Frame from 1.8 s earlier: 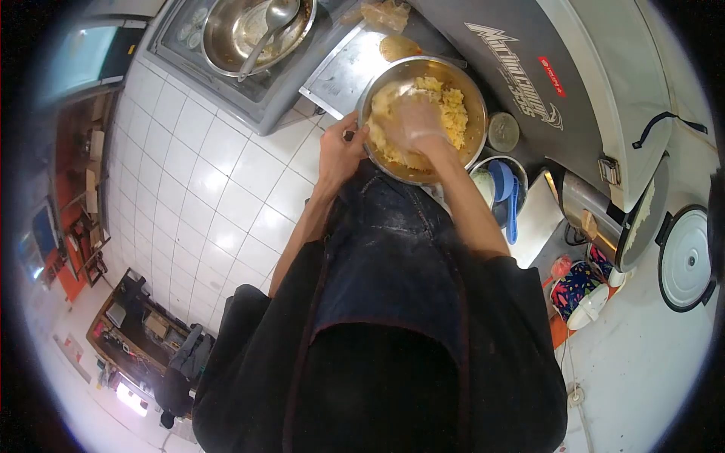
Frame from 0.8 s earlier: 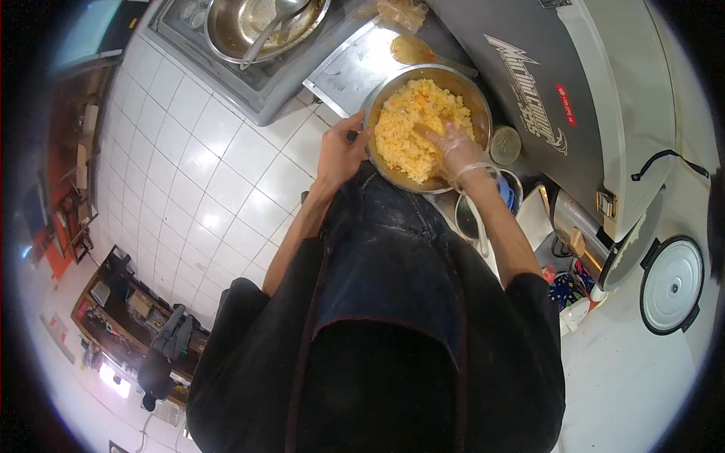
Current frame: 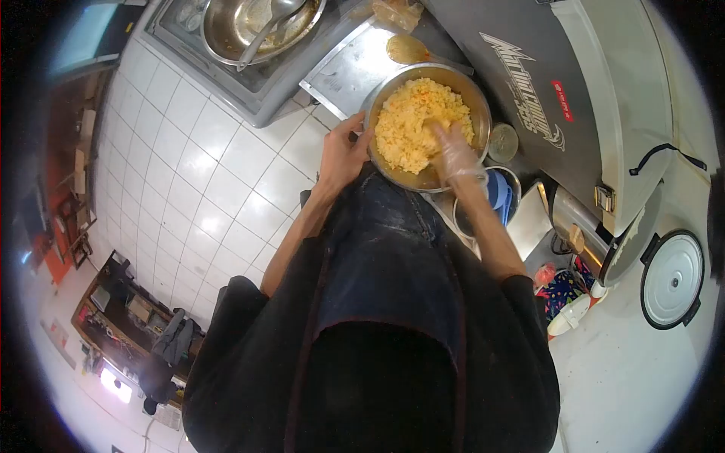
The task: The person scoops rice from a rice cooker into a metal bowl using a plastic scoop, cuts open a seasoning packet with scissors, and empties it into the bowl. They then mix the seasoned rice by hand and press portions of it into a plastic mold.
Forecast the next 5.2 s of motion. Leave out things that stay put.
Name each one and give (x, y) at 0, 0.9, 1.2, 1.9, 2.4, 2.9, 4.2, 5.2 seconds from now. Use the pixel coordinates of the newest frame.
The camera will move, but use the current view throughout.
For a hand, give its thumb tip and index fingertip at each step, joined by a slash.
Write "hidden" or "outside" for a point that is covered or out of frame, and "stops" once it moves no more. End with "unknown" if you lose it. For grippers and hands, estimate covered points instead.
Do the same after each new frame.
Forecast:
metal mixing bowl of yellow rice: (427, 127) (428, 118) (428, 119) (425, 122) (413, 127) (412, 126) (416, 125) (427, 133)
yellow seasoned rice: (419, 125) (414, 117) (417, 116) (412, 121) (404, 135) (407, 130) (410, 121) (430, 134)
left hand: (371, 129)/(364, 113) (372, 128)/(365, 113) (370, 126)/(363, 111) (366, 119)/(360, 104) (369, 87)/(370, 75) (370, 88)/(374, 75) (369, 94)/(371, 81) (367, 127)/(363, 118)
right hand: (441, 154)/(431, 124) (422, 109)/(439, 96) (406, 157)/(403, 122) (419, 116)/(434, 82) (373, 123)/(381, 98) (393, 167)/(402, 151) (407, 133)/(409, 110) (394, 153)/(402, 150)

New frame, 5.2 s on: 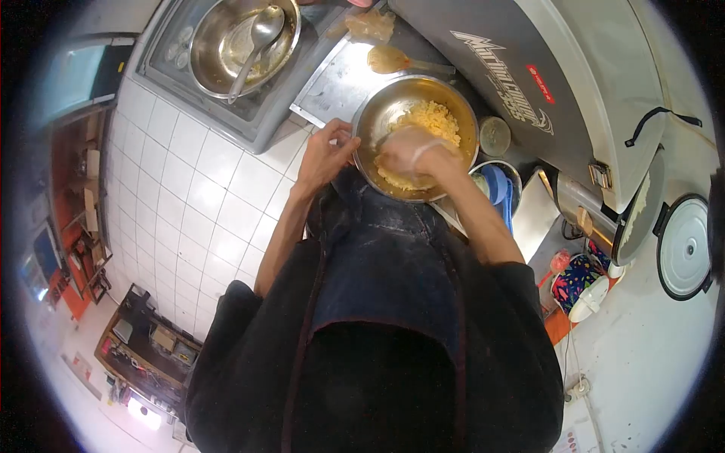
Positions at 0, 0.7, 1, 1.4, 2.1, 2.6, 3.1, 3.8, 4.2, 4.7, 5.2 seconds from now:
yellow seasoned rice: (420, 138) (397, 147) (402, 134) (407, 123) (403, 132) (403, 132) (406, 131) (409, 131) (409, 131) (401, 144) (402, 142)
left hand: (357, 140)/(353, 133) (361, 160)/(357, 159) (363, 160)/(360, 159) (366, 164)/(364, 161) (368, 158)/(364, 161) (359, 145)/(352, 152) (363, 146)/(355, 151) (363, 145)/(358, 147) (362, 157)/(359, 161) stops
right hand: (387, 162)/(395, 158) (427, 129)/(409, 134) (440, 134)/(427, 142) (417, 133)/(399, 133) (414, 105)/(422, 97) (380, 152)/(379, 130) (394, 140)/(393, 132) (393, 151)/(394, 137) (390, 181)/(391, 147) (405, 162)/(396, 138) (417, 157)/(410, 127)

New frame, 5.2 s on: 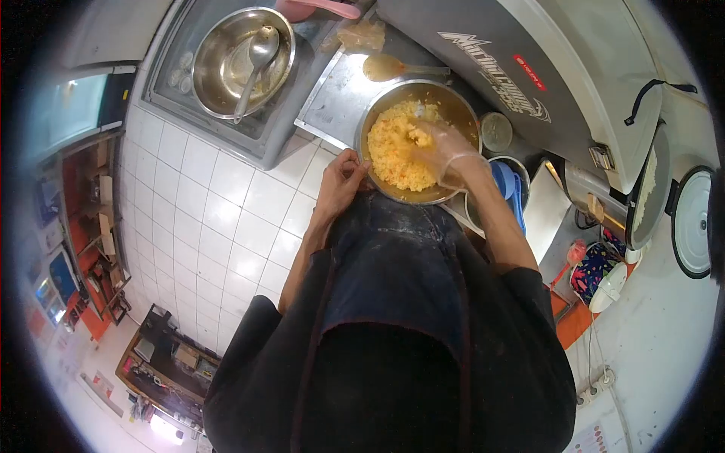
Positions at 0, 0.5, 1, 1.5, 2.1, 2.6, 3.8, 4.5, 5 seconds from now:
pink plastic rice mold: (308, 7) (308, 7) (308, 7) (308, 7) (308, 7) (308, 7) outside (326, 84) (348, 168)
left hand: (368, 163)/(365, 166) (369, 162)/(366, 166) (370, 163)/(363, 170) (369, 165)/(364, 170) (370, 161)/(365, 166) (367, 156)/(364, 159) outside (298, 83)/(304, 87) (326, 157)/(337, 156)
right hand: (421, 160)/(411, 131) (415, 159)/(403, 123) (437, 153)/(434, 123) (429, 153)/(441, 125) (407, 119)/(435, 111) (419, 142)/(421, 115) (428, 148)/(434, 130) (393, 148)/(403, 112) (406, 160)/(405, 139)

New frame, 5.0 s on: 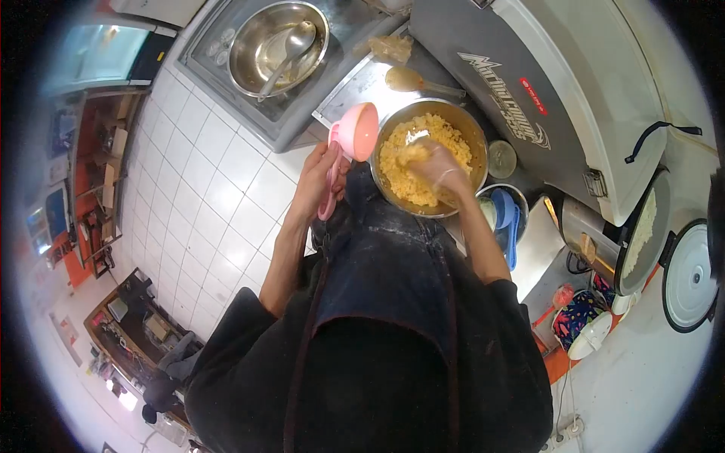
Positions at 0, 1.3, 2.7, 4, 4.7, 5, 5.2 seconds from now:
pink plastic rice mold: (349, 143) (389, 152) (408, 166) (394, 153) (400, 162) (401, 156) (399, 165)
yellow seasoned rice: (421, 157) (431, 166) (441, 160) (430, 170) (444, 155) stops
left hand: (334, 143)/(344, 147) (368, 152)/(369, 173) (392, 163)/(398, 177) (378, 150)/(381, 169) (386, 159)/(392, 176) (390, 157)/(397, 171) (388, 164)/(387, 184)
right hand: (408, 167)/(411, 148) (443, 163)/(452, 149) (435, 203)/(433, 168) (452, 151)/(460, 135) (423, 164)/(422, 144) (414, 193)/(411, 171) (415, 196)/(413, 173)

